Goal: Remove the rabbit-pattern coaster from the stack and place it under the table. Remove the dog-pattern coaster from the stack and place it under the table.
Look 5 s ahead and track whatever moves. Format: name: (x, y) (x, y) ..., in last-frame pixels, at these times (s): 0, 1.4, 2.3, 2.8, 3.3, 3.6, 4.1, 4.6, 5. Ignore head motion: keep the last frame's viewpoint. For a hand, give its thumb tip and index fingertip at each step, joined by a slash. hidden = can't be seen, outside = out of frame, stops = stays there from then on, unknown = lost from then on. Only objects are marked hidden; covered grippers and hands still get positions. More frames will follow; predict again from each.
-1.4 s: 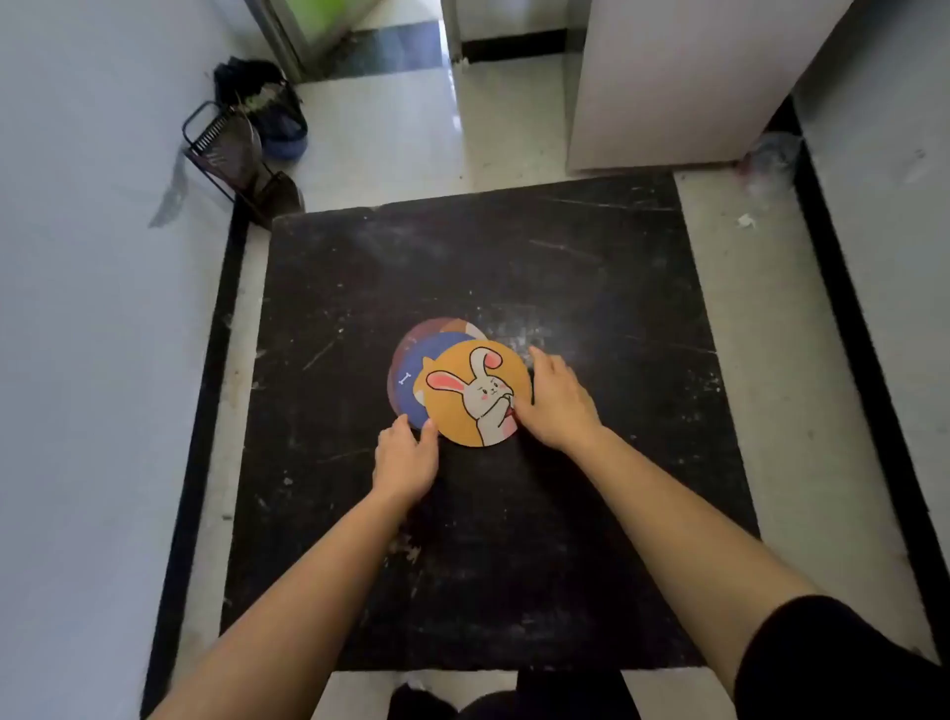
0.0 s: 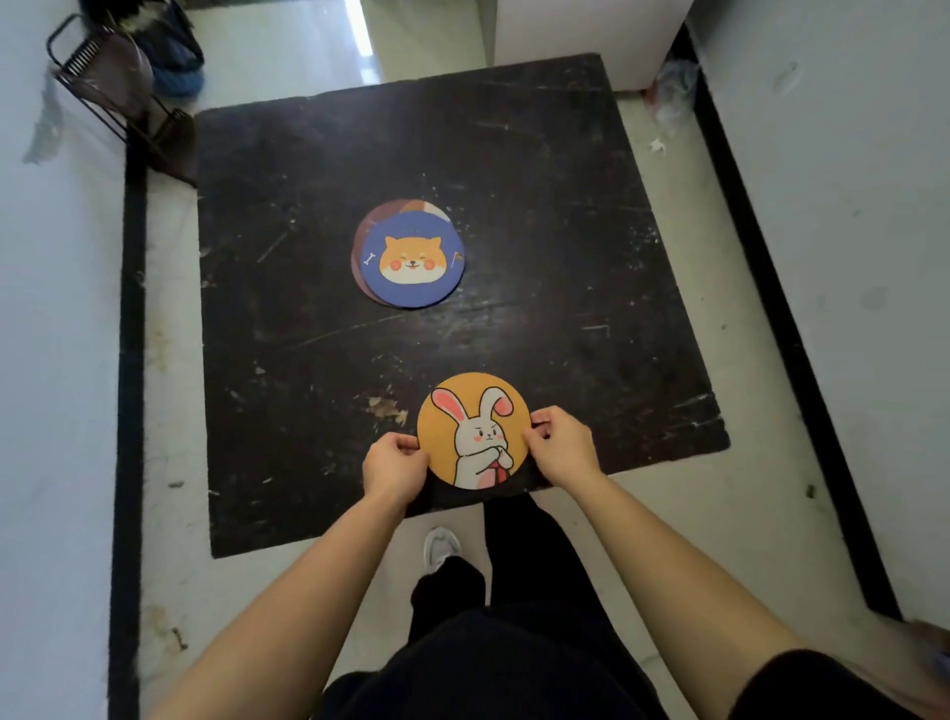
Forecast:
blue dog coaster: (413, 260) (413, 260) (431, 245) (596, 267) (739, 216) (785, 153) (668, 148) (626, 214) (614, 228)
left hand: (423, 451)/(419, 444) (383, 391)/(373, 386) (409, 291)/(390, 279) (539, 290)/(542, 282) (699, 240)/(698, 231) (753, 190)/(739, 183) (645, 191)/(627, 200) (634, 255)/(621, 262) (645, 257)/(632, 254)
right hand: (526, 427)/(530, 420) (539, 378)/(549, 355) (470, 243)/(469, 237) (651, 252)/(644, 241) (785, 197)/(770, 182) (820, 118)/(816, 107) (699, 103)/(687, 103) (622, 167)/(599, 175) (620, 183)/(591, 199)

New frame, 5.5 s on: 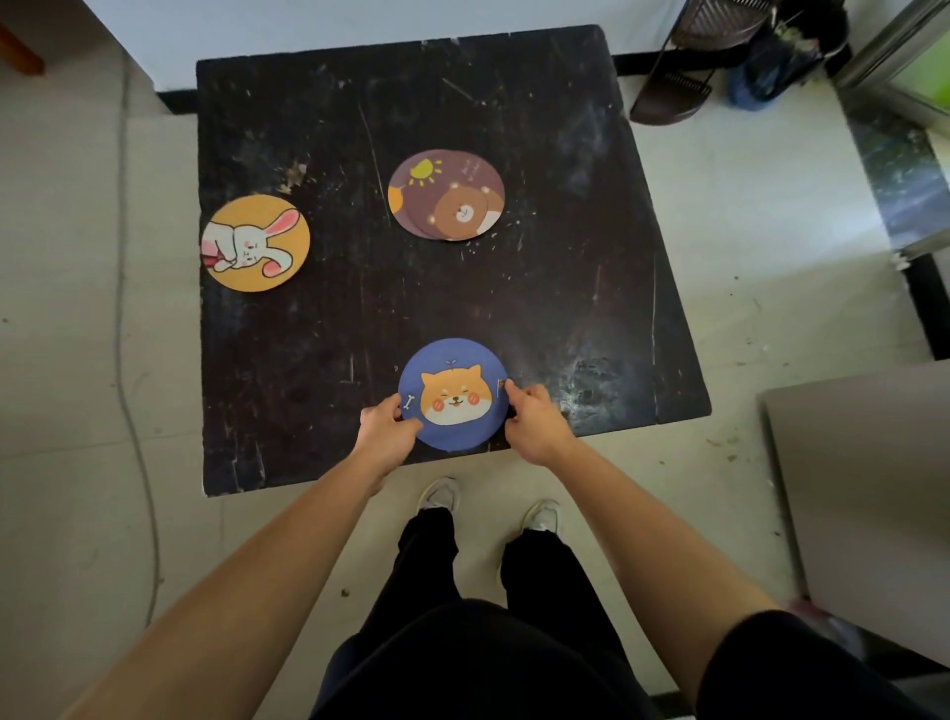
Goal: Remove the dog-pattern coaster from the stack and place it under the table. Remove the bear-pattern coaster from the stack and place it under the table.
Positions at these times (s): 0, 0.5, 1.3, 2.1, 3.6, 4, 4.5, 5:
brown bear coaster with sun: (453, 194) (453, 194) (453, 194) (453, 194) (475, 161) (584, 200) (599, 208) (601, 206)
left hand: (416, 419)/(419, 402) (432, 228)/(407, 184) outside outside (498, 194)/(488, 196) (609, 230)/(612, 232) (625, 245)/(631, 236) (450, 86)/(400, 128)
right hand: (515, 419)/(510, 380) (598, 213)/(635, 168) outside outside (479, 108)/(469, 120) (571, 157)/(566, 167) (585, 159)/(581, 166) outside

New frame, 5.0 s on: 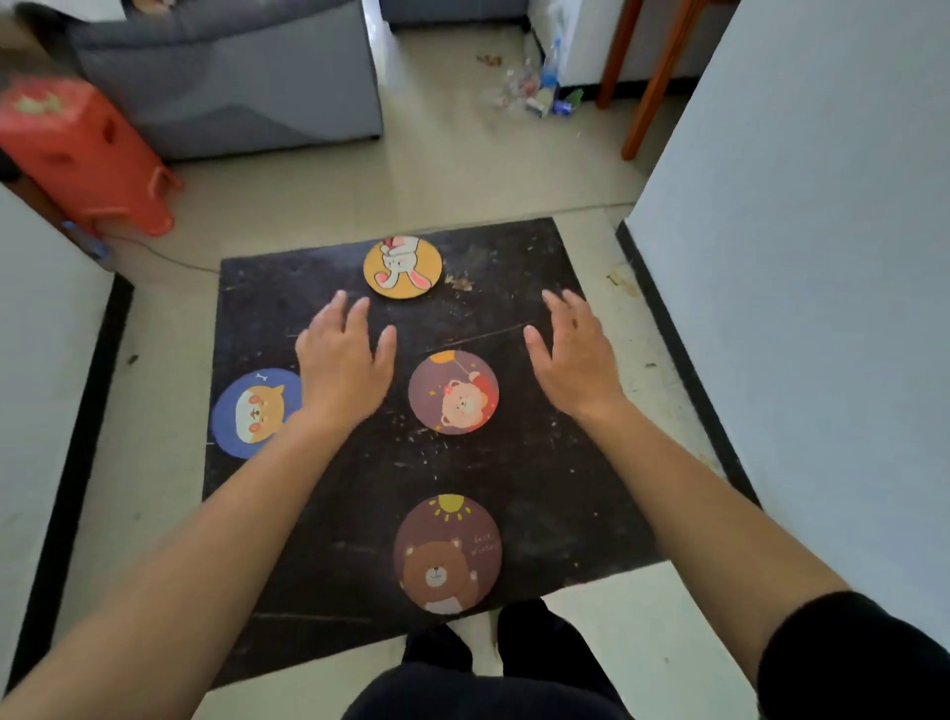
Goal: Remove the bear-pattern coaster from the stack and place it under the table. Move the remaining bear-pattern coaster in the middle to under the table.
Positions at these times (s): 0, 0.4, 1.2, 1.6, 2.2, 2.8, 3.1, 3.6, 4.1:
bear coaster with balloon: (453, 392) (453, 392) (453, 392) (453, 392) (453, 392) (477, 390) (502, 369) (566, 366) (575, 367)
left hand: (386, 328)/(358, 302) (495, 262)/(463, 224) (678, 307)/(627, 288) (589, 288)/(543, 289) (484, 384)/(451, 418) (472, 416)/(472, 434) (526, 407)/(520, 412) (583, 397)/(582, 404) (593, 399)/(589, 405)
right hand: (529, 328)/(548, 296) (604, 262)/(635, 208) (758, 261)/(752, 216) (655, 225)/(642, 186) (475, 309)/(443, 292) (464, 350)/(459, 359) (487, 330)/(480, 331) (544, 329)/(532, 336) (561, 324)/(544, 337)

